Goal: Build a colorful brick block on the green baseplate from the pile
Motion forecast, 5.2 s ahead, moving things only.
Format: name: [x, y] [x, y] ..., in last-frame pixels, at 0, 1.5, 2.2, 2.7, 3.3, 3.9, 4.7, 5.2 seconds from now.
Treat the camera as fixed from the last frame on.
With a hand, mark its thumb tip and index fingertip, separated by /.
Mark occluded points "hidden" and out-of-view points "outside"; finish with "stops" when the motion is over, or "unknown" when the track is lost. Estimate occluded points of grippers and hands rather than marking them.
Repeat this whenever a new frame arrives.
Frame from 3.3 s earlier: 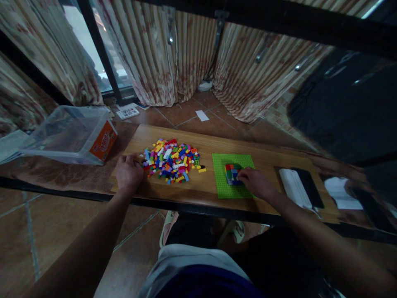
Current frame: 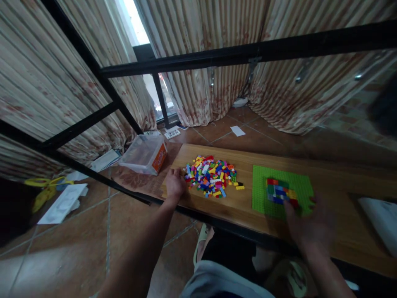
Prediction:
small purple brick: hidden [243, 196] [256, 241] [289, 229] [278, 190] [282, 187] [279, 189] [277, 189]
small orange brick: hidden [238, 195] [249, 238] [257, 273] [255, 270] stops
left hand: [179, 176]/[182, 171] [207, 187]/[208, 183] [256, 239]/[254, 246] [259, 267]/[257, 275] [258, 265]/[256, 268] stops
right hand: [286, 201]/[313, 192] [238, 200]/[238, 196] [256, 244]/[250, 247] [287, 234]/[279, 228] [277, 194]/[278, 196] [287, 190]/[280, 190] [280, 195]/[277, 193] [280, 195]/[276, 195]

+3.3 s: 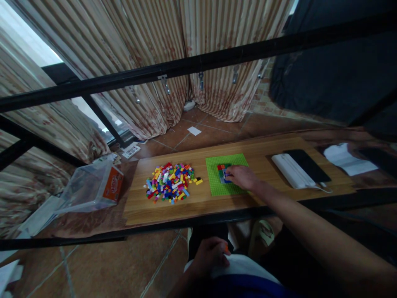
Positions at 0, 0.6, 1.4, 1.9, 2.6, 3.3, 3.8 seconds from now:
small orange brick: [226, 249] [226, 247] [226, 247] [226, 248] [225, 248] [227, 246] [224, 234]
left hand: [226, 244]/[228, 247] [226, 243]/[228, 247] [226, 243]/[228, 247] [226, 243]/[228, 246] [225, 243]/[228, 246] [226, 241]/[229, 245] [225, 232]/[228, 232]
right hand: [226, 178]/[228, 179] [231, 172]/[227, 174] [229, 177]/[227, 177] [229, 177]/[227, 178] [229, 176]/[229, 178] [229, 174]/[229, 180] [227, 231]/[224, 224]

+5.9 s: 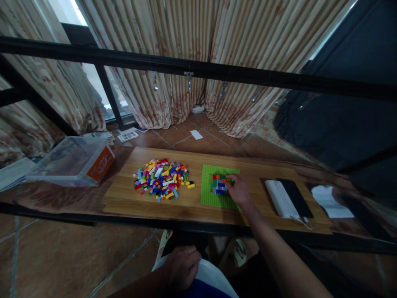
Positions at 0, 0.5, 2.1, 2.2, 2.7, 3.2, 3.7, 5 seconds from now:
right hand: [227, 182]/[225, 179] [223, 177]/[226, 175] [235, 183]/[229, 183] [234, 183]/[229, 183] [233, 186]/[227, 180] stops

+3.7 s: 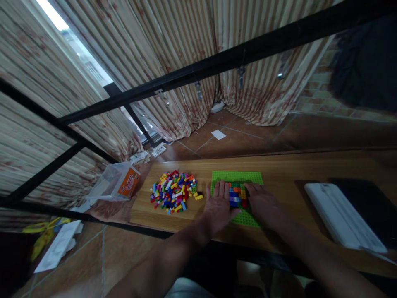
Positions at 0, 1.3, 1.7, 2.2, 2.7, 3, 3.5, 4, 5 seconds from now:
blue brick: hidden hidden hidden hidden hidden [202, 189] [228, 191] [230, 186] [239, 199]
left hand: [242, 208]/[229, 185] [193, 189]/[192, 186] [188, 192]/[189, 186] [181, 183]/[180, 179] [180, 182]/[179, 179] [201, 188]/[202, 185] [230, 199]/[232, 187] [230, 190]/[234, 186] [240, 204]/[241, 198]

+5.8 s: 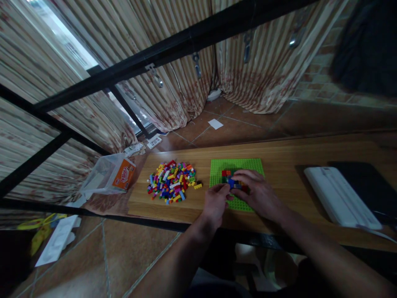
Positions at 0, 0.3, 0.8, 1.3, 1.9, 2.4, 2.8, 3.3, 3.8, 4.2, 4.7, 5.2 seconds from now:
left hand: [229, 184]/[231, 188] [218, 182]/[217, 178] [225, 175]/[224, 174] [227, 176]/[224, 175] [229, 177]/[224, 178] [229, 180]/[222, 177] [230, 181]/[223, 177] [226, 182]/[222, 176] [216, 196]/[215, 188] [180, 202]/[182, 197] [169, 208]/[172, 204] [191, 187]/[197, 184]
right hand: [233, 188]/[231, 181] [233, 182]/[229, 175] [232, 182]/[228, 174] [232, 181]/[231, 169] [237, 179]/[233, 170] [246, 176]/[236, 170] [246, 177]/[236, 171] [249, 175]/[239, 170] [249, 178]/[240, 172] stops

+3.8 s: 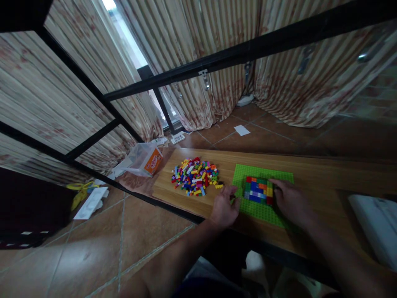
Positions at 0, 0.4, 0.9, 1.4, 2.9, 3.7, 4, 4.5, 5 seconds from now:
left hand: [237, 198]/[238, 190] [201, 196]/[204, 191] [190, 198]/[193, 195] [213, 184]/[219, 183] [255, 184]/[256, 185] [254, 184]/[256, 180] [255, 179]/[249, 171] [257, 180]/[250, 174] [245, 184]/[245, 177]

